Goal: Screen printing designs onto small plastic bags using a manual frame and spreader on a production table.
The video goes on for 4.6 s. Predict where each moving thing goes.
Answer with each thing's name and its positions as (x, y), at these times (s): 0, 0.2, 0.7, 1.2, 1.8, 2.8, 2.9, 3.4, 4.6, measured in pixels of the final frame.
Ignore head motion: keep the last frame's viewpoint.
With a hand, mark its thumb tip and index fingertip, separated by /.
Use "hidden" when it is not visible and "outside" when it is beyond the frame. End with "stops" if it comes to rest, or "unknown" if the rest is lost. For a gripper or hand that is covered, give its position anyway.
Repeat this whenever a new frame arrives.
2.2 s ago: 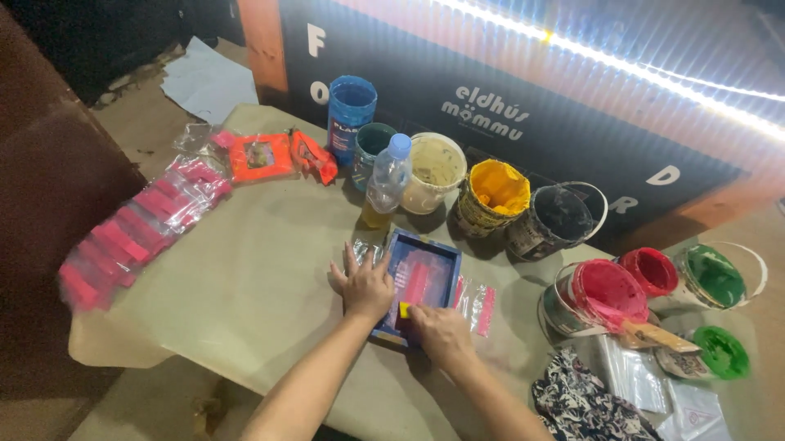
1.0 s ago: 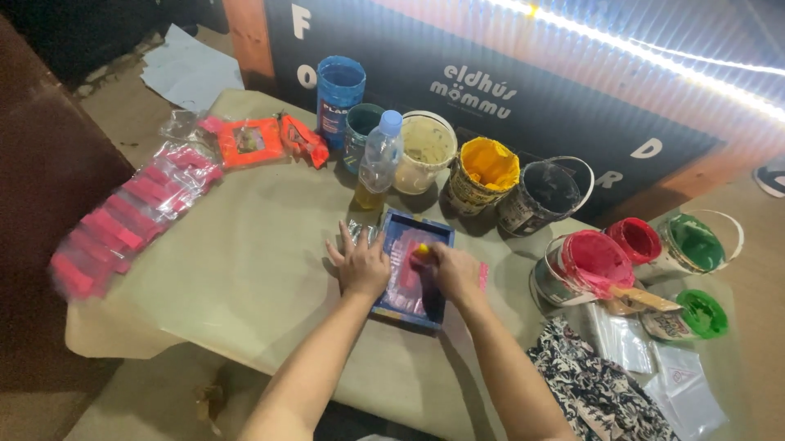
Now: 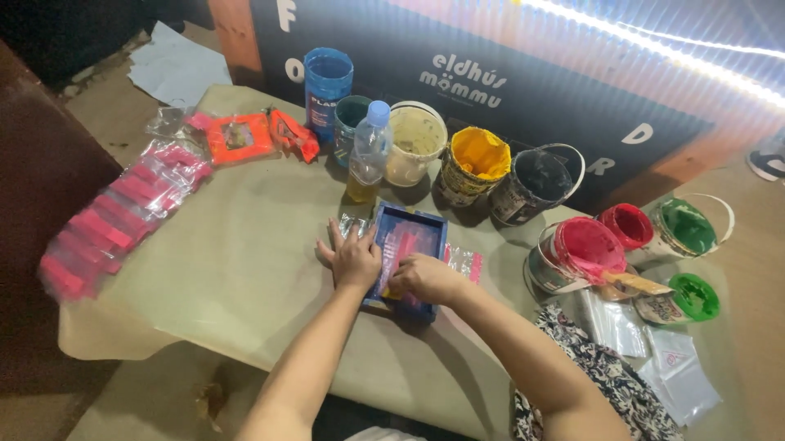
yellow spreader: (390, 290) (409, 295) (425, 287) (421, 240) (395, 286) (388, 300) (394, 300) (398, 302) (406, 302)
left hand: (369, 249)/(375, 231) (369, 249)/(374, 231) (369, 249)/(374, 231) (369, 251)/(373, 233) (370, 248)/(372, 231) (359, 243)/(357, 225) (351, 244)/(353, 227) (356, 252)/(362, 233) (356, 255)/(367, 242)
right hand: (393, 293)/(397, 296) (407, 295)/(413, 300) (427, 281)/(433, 294) (422, 252)/(419, 241) (402, 296)/(399, 295) (390, 308)/(391, 300) (389, 310)/(398, 295) (439, 300)/(446, 289) (434, 302)/(440, 285)

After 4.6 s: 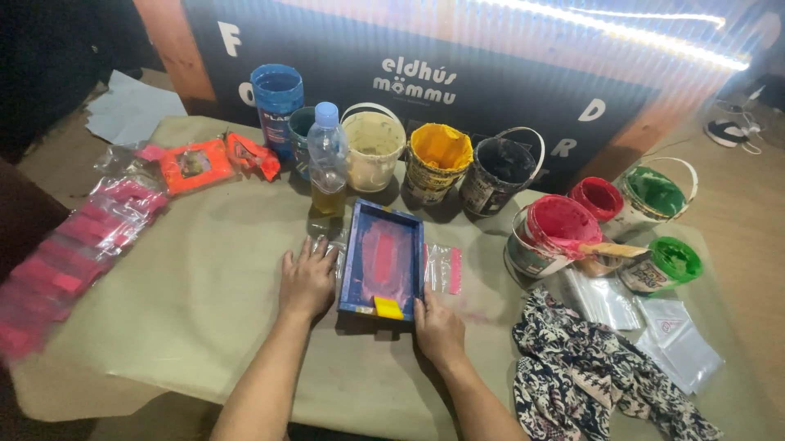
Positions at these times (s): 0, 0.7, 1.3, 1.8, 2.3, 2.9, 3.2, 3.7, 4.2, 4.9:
blue screen printing frame: (384, 263) (437, 246) (356, 270) (323, 260) (333, 264) (346, 262) (338, 265) stops
yellow spreader: (388, 307) (444, 287) (360, 321) (324, 309) (333, 312) (346, 310) (336, 315) (337, 313) (336, 319) (336, 320)
black and white patterned cloth: (589, 370) (589, 370) (589, 370) (589, 370) (589, 370) (589, 370) (589, 370) (572, 378) (496, 348) (501, 346)
strip of clear bags with pink stripes: (429, 267) (429, 267) (429, 267) (429, 267) (429, 267) (404, 257) stops
left hand: (329, 267)/(339, 252) (330, 266)/(332, 245) (325, 288)/(318, 293) (287, 281)/(280, 273) (297, 280)/(289, 273) (314, 274)/(303, 269) (299, 280)/(293, 273) stops
right hand: (415, 304)/(421, 286) (469, 287)/(470, 268) (390, 314)/(400, 287) (449, 299)/(448, 286) (446, 267)/(442, 257) (463, 255)/(456, 240) (479, 283)/(480, 270) (487, 344)/(490, 332) (427, 305)/(421, 292) (436, 308)/(428, 300)

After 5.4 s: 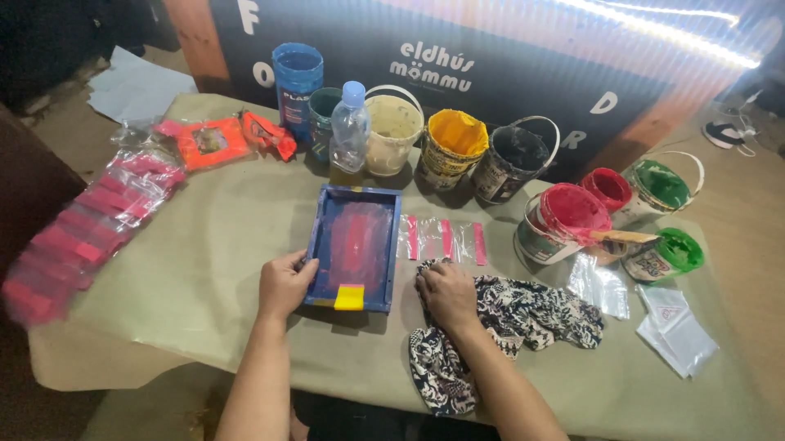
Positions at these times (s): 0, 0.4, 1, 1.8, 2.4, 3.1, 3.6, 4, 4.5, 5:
black and white patterned cloth: (493, 321) (505, 327) (499, 326) (468, 312) (464, 315) (495, 339) (488, 321) (534, 349) (565, 359) (581, 339)
right hand: (417, 278)/(423, 278) (445, 297)/(442, 276) (452, 295)/(452, 278) (410, 281)/(406, 268) (395, 281)/(394, 276) (423, 297)/(422, 275) (433, 287)/(433, 274) (455, 311)/(451, 294) (498, 330)/(505, 322) (454, 236)/(443, 227)

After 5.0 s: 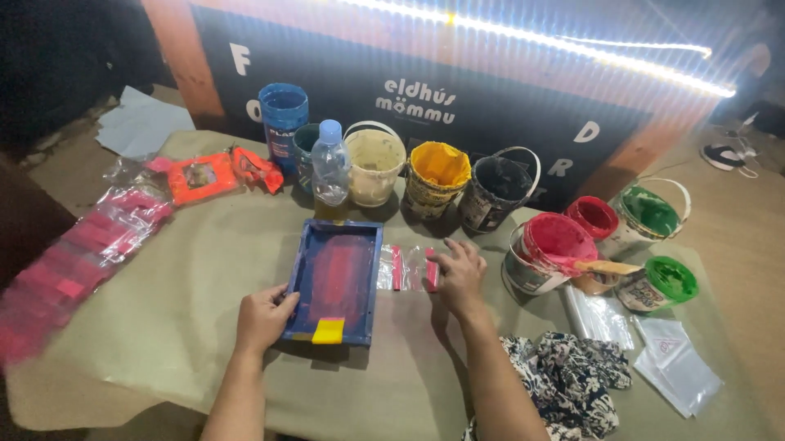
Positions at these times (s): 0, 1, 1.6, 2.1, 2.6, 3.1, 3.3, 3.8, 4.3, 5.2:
blue screen printing frame: (335, 282) (338, 284) (395, 284) (427, 285) (447, 280) (383, 299) (395, 295) (395, 294) (361, 298) (372, 295)
yellow spreader: (329, 331) (334, 332) (388, 335) (432, 332) (450, 328) (387, 350) (399, 346) (400, 347) (356, 349) (373, 344)
strip of clear bags with pink stripes: (399, 268) (403, 280) (448, 295) (384, 284) (387, 285) (414, 282) stops
left hand: (298, 295)/(292, 289) (299, 295)/(291, 289) (356, 291)/(353, 295) (358, 293)/(361, 278) (340, 291)/(342, 300) (353, 308)/(347, 288) (363, 312)/(357, 285) (362, 316)/(353, 289) (317, 304)/(319, 297) (335, 309)/(329, 290)
right hand: (438, 269)/(426, 259) (461, 329)/(457, 337) (420, 324)/(424, 303) (462, 320)/(456, 309) (478, 316)/(473, 305) (417, 331)/(420, 311) (427, 328)/(434, 308) (427, 329)/(437, 309) (379, 369)/(398, 308) (397, 362)/(415, 311)

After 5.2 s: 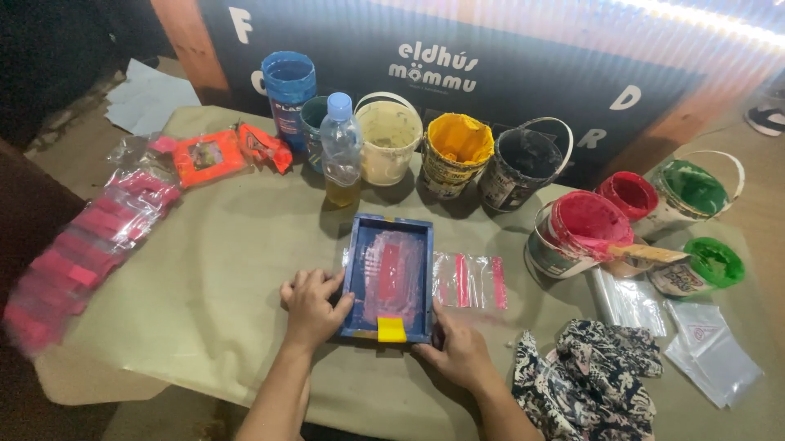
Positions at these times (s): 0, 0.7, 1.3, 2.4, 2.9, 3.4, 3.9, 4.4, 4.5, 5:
yellow spreader: (391, 330) (389, 327) (392, 328) (392, 328) (388, 331) (382, 317) (397, 249) (392, 260) (391, 259) (390, 301)
left hand: (351, 294)/(344, 273) (342, 289)/(338, 278) (350, 292)/(346, 277) (347, 290)/(343, 279) (370, 269)/(359, 246) (366, 271)/(356, 243) (358, 273)/(355, 245) (356, 274)/(356, 246) (354, 273)/(357, 245) (352, 271)/(351, 243)
right hand: (416, 348)/(434, 295) (414, 342)/(426, 293) (418, 341)/(432, 297) (419, 345)/(436, 301) (387, 349)/(386, 324) (385, 322)/(396, 329) (400, 252)/(395, 246) (402, 271)/(397, 260) (402, 272)/(397, 262) (399, 316)/(398, 315)

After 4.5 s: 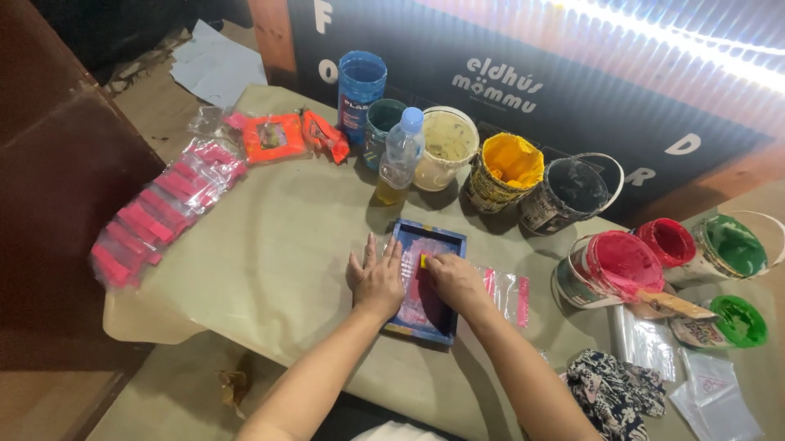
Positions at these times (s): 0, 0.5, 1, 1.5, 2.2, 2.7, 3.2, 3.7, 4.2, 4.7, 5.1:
yellow spreader: (426, 261) (420, 301) (431, 253) (416, 309) (428, 258) (422, 290) (422, 287) (439, 261) (432, 247) (413, 302) (432, 252)
right hand: (434, 275)/(431, 265) (426, 315)/(425, 314) (436, 263)/(432, 258) (430, 328)/(430, 324) (433, 269)/(431, 271) (429, 306)/(429, 302) (430, 299)/(425, 296) (449, 269)/(446, 271) (434, 253)/(433, 251) (430, 315)/(419, 310) (439, 260)/(433, 256)

